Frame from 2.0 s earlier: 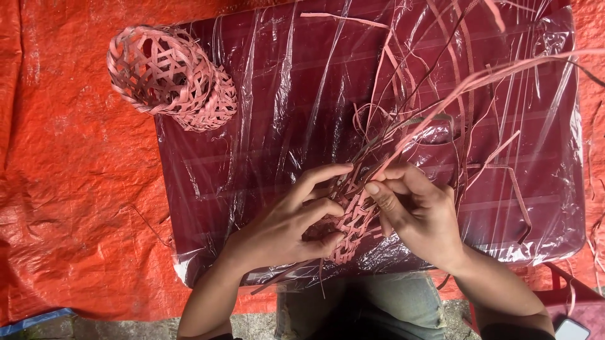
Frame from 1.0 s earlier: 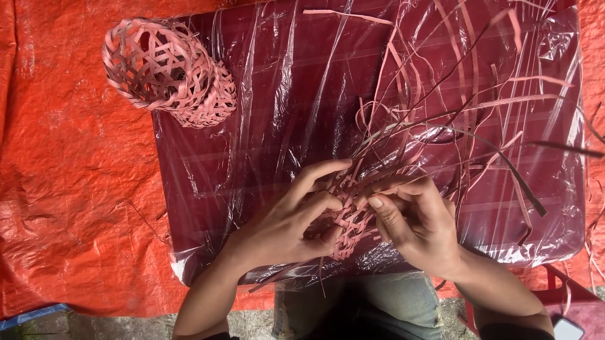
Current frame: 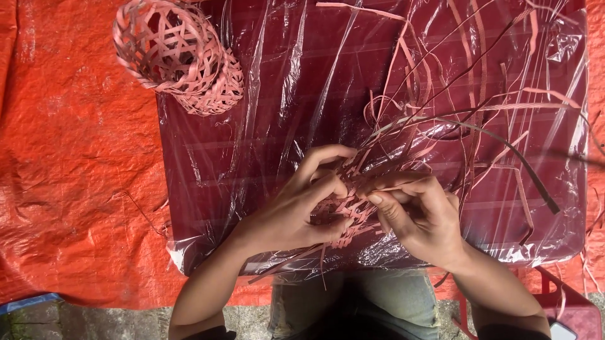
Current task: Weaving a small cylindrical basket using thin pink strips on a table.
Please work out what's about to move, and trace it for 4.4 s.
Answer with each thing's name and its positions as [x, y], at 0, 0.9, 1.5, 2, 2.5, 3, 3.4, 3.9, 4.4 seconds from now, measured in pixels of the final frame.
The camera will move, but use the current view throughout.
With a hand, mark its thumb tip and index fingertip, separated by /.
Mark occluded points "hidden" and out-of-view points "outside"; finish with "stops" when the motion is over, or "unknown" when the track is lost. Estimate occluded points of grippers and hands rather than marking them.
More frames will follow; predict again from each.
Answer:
partly woven pink basket with long loose strips: [346, 206] [347, 203] [347, 206] [345, 208] [347, 208] [340, 210] [343, 204] [335, 203] [334, 199]
left hand: [350, 223]/[339, 204] [354, 226]/[336, 188] [348, 228]/[333, 206] [342, 226]/[332, 207] [345, 224]/[333, 207] [339, 224]/[327, 209] [336, 223]/[332, 204] [332, 220]/[317, 203] [333, 218]/[323, 200]
right hand: [376, 204]/[388, 190] [371, 203]/[381, 186] [366, 207]/[374, 189] [362, 210]/[371, 191] [365, 208]/[363, 194] [368, 244]/[370, 220] [338, 137]/[359, 134] [378, 212]/[364, 208] [371, 189]/[356, 185]

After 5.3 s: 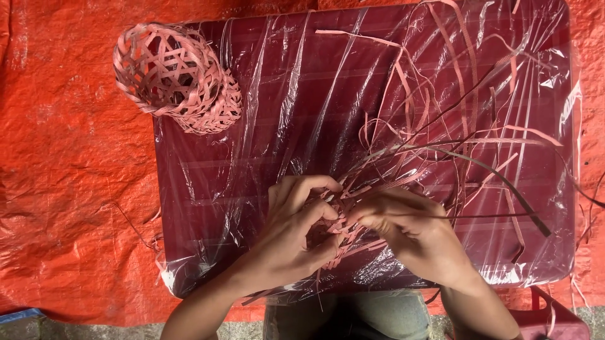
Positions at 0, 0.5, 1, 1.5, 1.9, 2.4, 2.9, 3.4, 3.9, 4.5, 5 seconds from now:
partly woven pink basket with long loose strips: [340, 225] [347, 221] [352, 222] [352, 220] [349, 220] [347, 221] [344, 221] [342, 217] [342, 220] [357, 199] [353, 195]
left hand: [341, 239]/[328, 226] [345, 239]/[331, 225] [349, 240]/[332, 226] [350, 240]/[333, 228] [345, 239]/[330, 227] [344, 239]/[328, 224] [344, 238]/[328, 223] [355, 247]/[326, 222] [342, 234]/[327, 217] [359, 218]/[338, 208] [363, 221]/[339, 210]
right hand: [376, 218]/[351, 225] [373, 211]/[367, 199] [370, 203]/[374, 195] [366, 203]/[375, 200] [362, 207]/[366, 203] [366, 208]/[368, 208] [366, 211]/[370, 208] [363, 211]/[369, 208] [364, 213]/[372, 207] [355, 219]/[367, 204] [360, 218]/[371, 202]

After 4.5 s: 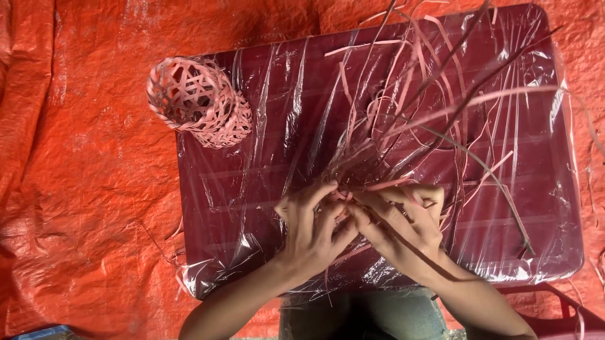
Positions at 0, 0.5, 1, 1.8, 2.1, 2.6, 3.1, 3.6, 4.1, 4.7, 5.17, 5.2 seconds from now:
partly woven pink basket with long loose strips: [354, 196] [351, 193] [352, 199] [345, 204] [345, 203] [339, 198] [341, 198] [343, 197] [337, 196] [333, 193] [342, 194] [342, 194]
left hand: [359, 217]/[339, 207] [362, 218]/[338, 207] [340, 219]/[340, 192] [335, 213]/[344, 197] [336, 209]/[344, 198] [340, 230]/[339, 190] [331, 210]/[334, 203] [330, 212]/[336, 205] [328, 212]/[332, 192] [330, 211]/[330, 204] [328, 212]/[339, 207] [330, 214]/[339, 206]
right hand: [351, 212]/[360, 198] [357, 213]/[367, 199] [370, 206]/[376, 203] [351, 212]/[354, 204] [355, 211]/[356, 199] [353, 209]/[352, 202] [343, 212]/[346, 213] [344, 218]/[346, 211] [336, 219]/[337, 211] [338, 223]/[344, 202] [349, 208]/[351, 206] [349, 208]/[351, 205]

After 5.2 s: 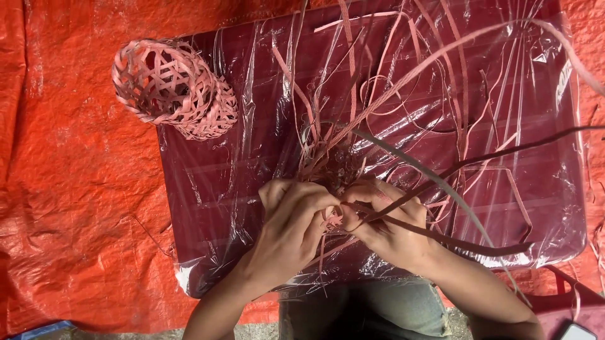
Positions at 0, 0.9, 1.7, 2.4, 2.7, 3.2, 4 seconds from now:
right hand: [344, 206]/[347, 202] [342, 208]/[343, 199] [425, 171]/[361, 185] [340, 221]/[343, 195] [339, 203]/[341, 184] [344, 213]/[348, 194] [339, 199]/[338, 201]

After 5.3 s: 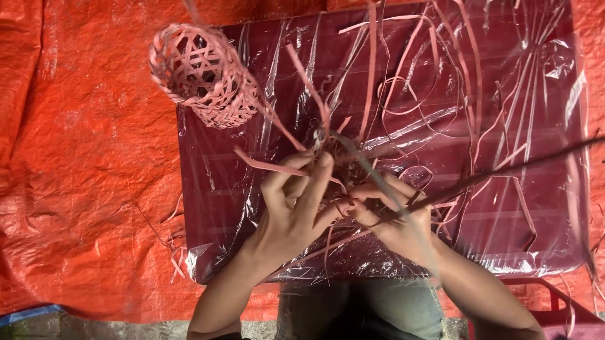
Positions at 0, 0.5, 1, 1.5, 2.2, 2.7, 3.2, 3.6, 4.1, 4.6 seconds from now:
partly woven pink basket with long loose strips: [340, 179] [346, 180] [351, 173] [355, 166] [355, 168] [342, 170] [341, 170] [339, 176] [343, 191] [351, 193]
left hand: [348, 197]/[333, 164] [344, 189]/[351, 176] [357, 189]/[362, 169] [354, 186]/[368, 166] [360, 187]/[371, 171] [342, 181]/[346, 156] [344, 181]/[348, 166] [344, 179]/[341, 167] [330, 175]/[323, 166] [347, 187]/[339, 155]
right hand: [351, 201]/[354, 199] [366, 186]/[372, 171] [368, 179]/[369, 168] [362, 181]/[368, 173] [363, 181]/[365, 179] [356, 179]/[355, 167] [351, 184]/[354, 177] [346, 190]/[346, 178] [381, 208]/[398, 195] [367, 170]/[367, 168]

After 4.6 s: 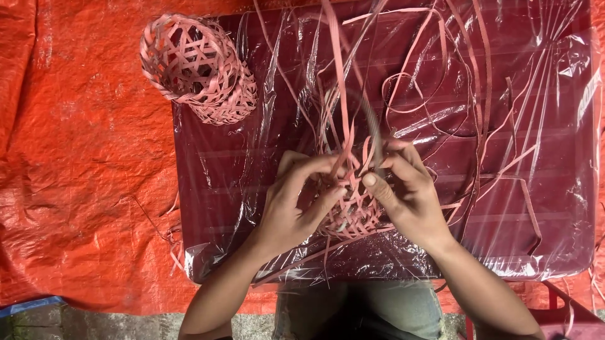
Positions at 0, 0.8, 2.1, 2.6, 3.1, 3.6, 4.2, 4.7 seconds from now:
partly woven pink basket with long loose strips: [349, 198] [362, 205] [327, 165] [348, 171] [352, 174] [350, 172] [346, 170] [328, 169]
left hand: [345, 192]/[337, 159] [348, 240]/[323, 134] [349, 198]/[282, 128] [371, 204]/[311, 142] [374, 206]/[319, 144] [372, 205]/[312, 139] [369, 204]/[307, 136] [355, 198]/[281, 126]
right hand: [366, 174]/[365, 171] [403, 182]/[385, 172] [374, 181]/[383, 172] [381, 188]/[390, 184] [386, 180]/[395, 185] [395, 187]/[400, 189] [391, 183]/[398, 185] [408, 174]/[429, 160]

